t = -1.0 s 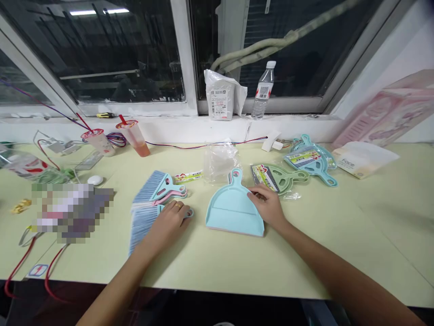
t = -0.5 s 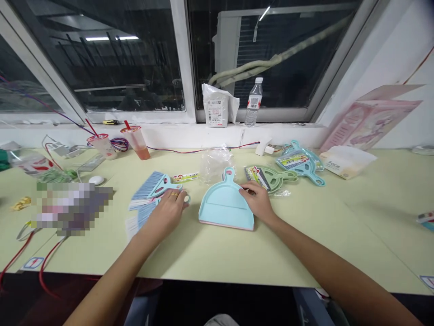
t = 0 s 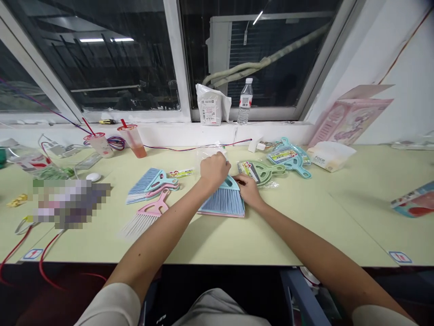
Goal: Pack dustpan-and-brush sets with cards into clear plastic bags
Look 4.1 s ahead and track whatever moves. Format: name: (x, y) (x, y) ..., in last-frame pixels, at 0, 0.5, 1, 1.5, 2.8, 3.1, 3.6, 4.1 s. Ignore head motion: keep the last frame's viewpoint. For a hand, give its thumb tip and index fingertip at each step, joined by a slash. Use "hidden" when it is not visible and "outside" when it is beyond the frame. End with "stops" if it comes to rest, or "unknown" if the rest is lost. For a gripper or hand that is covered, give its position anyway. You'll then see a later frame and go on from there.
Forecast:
light blue dustpan: (228, 191) (227, 195) (220, 195) stops
left hand: (225, 162)/(219, 160) (224, 165)/(218, 165) (211, 177)/(214, 178) (214, 178)/(219, 177) (182, 177)/(187, 176) (163, 188)/(166, 192) (186, 174)/(189, 174) unknown

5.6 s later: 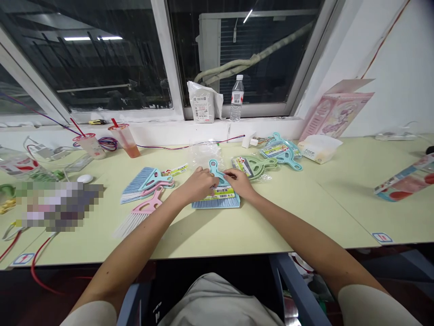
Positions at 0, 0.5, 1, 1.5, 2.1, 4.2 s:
light blue dustpan: (218, 189) (216, 189) (220, 185) (225, 184) (225, 185) (177, 159)
light blue hand brush: (218, 187) (216, 186) (219, 182) (224, 181) (224, 180) (180, 157)
yellow printed label card: (218, 194) (216, 198) (226, 198) (228, 194) (224, 189) (174, 160)
left hand: (212, 190)/(213, 191) (205, 179)/(205, 180) (218, 207)/(222, 201) (224, 205)/(223, 193) (202, 172)/(203, 167) (169, 165)/(167, 161)
right hand: (224, 175)/(221, 175) (226, 173)/(222, 174) (228, 171)/(224, 175) (233, 173)/(229, 175) (237, 172)/(233, 174) unknown

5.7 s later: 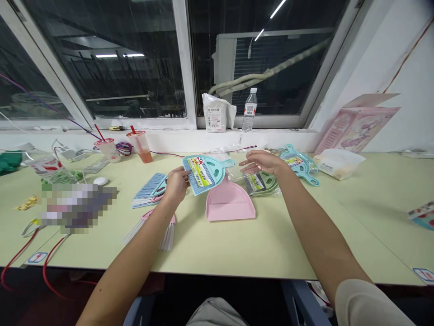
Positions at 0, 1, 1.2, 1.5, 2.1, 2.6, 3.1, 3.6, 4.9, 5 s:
light blue dustpan: (205, 173) (212, 170) (212, 170) (213, 170) (217, 169) (220, 167) (222, 164) (227, 189) (233, 193) (234, 194)
light blue hand brush: (207, 171) (214, 168) (215, 168) (215, 169) (220, 168) (222, 166) (224, 164) (227, 189) (233, 192) (234, 193)
yellow printed label card: (199, 172) (207, 169) (207, 170) (208, 170) (211, 168) (214, 166) (214, 162) (220, 178) (231, 182) (232, 183)
clear plastic bag: (237, 172) (233, 171) (230, 170) (228, 171) (225, 171) (222, 170) (222, 167) (226, 192) (233, 195) (234, 197)
left hand: (193, 173)/(194, 167) (199, 173)/(199, 168) (199, 173)/(199, 167) (200, 174)/(201, 168) (197, 169)/(198, 169) (194, 168)/(189, 166) (205, 171)/(201, 169) (206, 180)/(203, 172) (210, 177)/(209, 177) (211, 179)/(211, 178)
right hand: (244, 159)/(248, 158) (239, 161)/(238, 162) (241, 160)/(238, 162) (238, 161)/(237, 162) (239, 160)/(238, 160) (243, 158)/(241, 159) (248, 166)/(249, 167) (257, 164)/(252, 164) (248, 180)/(249, 177) (249, 180)/(250, 177)

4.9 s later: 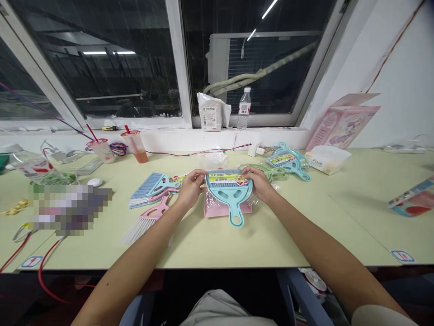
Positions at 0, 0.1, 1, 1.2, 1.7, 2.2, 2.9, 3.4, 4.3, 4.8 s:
light blue dustpan: (230, 189) (231, 190) (238, 189) (236, 189) (232, 189) (230, 192) (230, 190) (231, 198) (229, 197) (225, 190)
light blue hand brush: (230, 188) (231, 189) (238, 188) (236, 189) (233, 190) (230, 193) (230, 190) (231, 197) (229, 196) (224, 190)
left hand: (207, 175)/(206, 175) (208, 176)/(208, 175) (206, 176)/(204, 175) (207, 173)/(203, 177) (211, 177)/(206, 182) (210, 180)/(203, 185) (211, 176)/(205, 181) (213, 179)/(207, 184) (210, 177)/(206, 182) (204, 173)/(201, 178)
right hand: (243, 177)/(244, 174) (245, 177)/(245, 174) (250, 174)/(251, 171) (249, 174)/(250, 171) (247, 175)/(247, 172) (246, 176)/(245, 173) (245, 174)/(244, 172) (223, 178)/(216, 182) (229, 177)/(228, 186) (242, 176)/(242, 183)

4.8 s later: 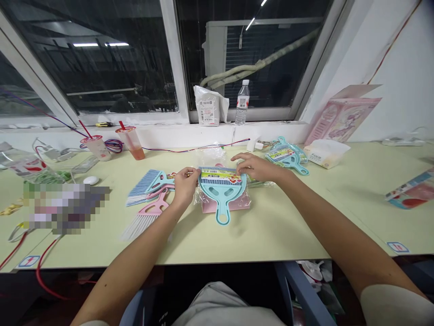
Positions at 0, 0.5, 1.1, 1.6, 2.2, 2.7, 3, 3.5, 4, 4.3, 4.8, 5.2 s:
light blue dustpan: (222, 187) (218, 181) (217, 166) (250, 163) (256, 169) stops
light blue hand brush: (222, 186) (218, 181) (217, 166) (250, 163) (256, 167) stops
yellow printed label card: (221, 177) (216, 171) (210, 162) (240, 161) (248, 169) stops
clear plastic bag: (222, 188) (218, 183) (217, 169) (250, 165) (257, 170) stops
pink dustpan: (226, 204) (226, 204) (226, 204) (226, 204) (226, 204) (226, 204) (226, 204) (226, 204) (222, 194) (225, 187) (229, 186) (229, 188)
pink brush with white bristles: (149, 215) (149, 215) (149, 215) (149, 215) (149, 215) (149, 215) (149, 215) (149, 215) (149, 215) (149, 215) (159, 220) (172, 221)
left hand: (201, 169)/(199, 174) (197, 167)/(194, 172) (196, 168)/(190, 176) (220, 188)/(221, 186) (214, 191)/(216, 185) (214, 191)/(216, 186) (213, 191)/(216, 186) (210, 190)/(212, 181) (202, 186)/(204, 185) (197, 175)/(197, 180) (154, 207)/(157, 210) (168, 207)/(166, 213)
right hand: (240, 172)/(240, 178) (238, 163)/(237, 165) (230, 182)/(238, 183) (267, 166)/(262, 161) (276, 168)/(265, 161) (275, 166)/(269, 160) (275, 166)/(269, 160) (249, 169)/(241, 163) (232, 176)/(231, 179) (238, 168)/(234, 170) (239, 168)/(241, 175) (237, 169)/(237, 174)

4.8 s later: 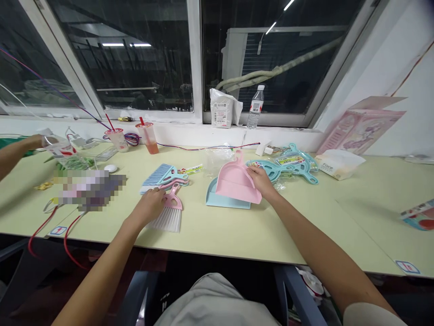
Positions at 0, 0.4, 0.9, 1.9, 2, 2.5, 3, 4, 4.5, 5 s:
pink dustpan: (238, 182) (235, 183) (238, 186) (233, 190) (233, 190) (233, 192) (231, 195) (236, 181) stops
pink brush with white bristles: (168, 209) (180, 211) (232, 177) (232, 187) (232, 187) (232, 189) (230, 193) (236, 177) stops
yellow printed label card: (191, 169) (191, 169) (191, 169) (191, 169) (191, 169) (191, 169) (191, 169) (191, 169) (201, 166) (199, 154)
left hand: (165, 198)/(166, 200) (177, 199)/(175, 204) (222, 163)/(223, 165) (229, 176)/(229, 179) (229, 176)/(229, 179) (230, 177)/(229, 180) (233, 174)/(223, 180) (197, 170)/(192, 175) (193, 174)/(193, 166) (192, 157)/(191, 155)
right hand: (247, 169)/(249, 176) (245, 170)/(244, 175) (248, 165)/(241, 172) (236, 176)/(240, 184) (236, 175)/(240, 184) (236, 176)/(243, 185) (232, 179)/(240, 189) (245, 171)/(247, 174) stops

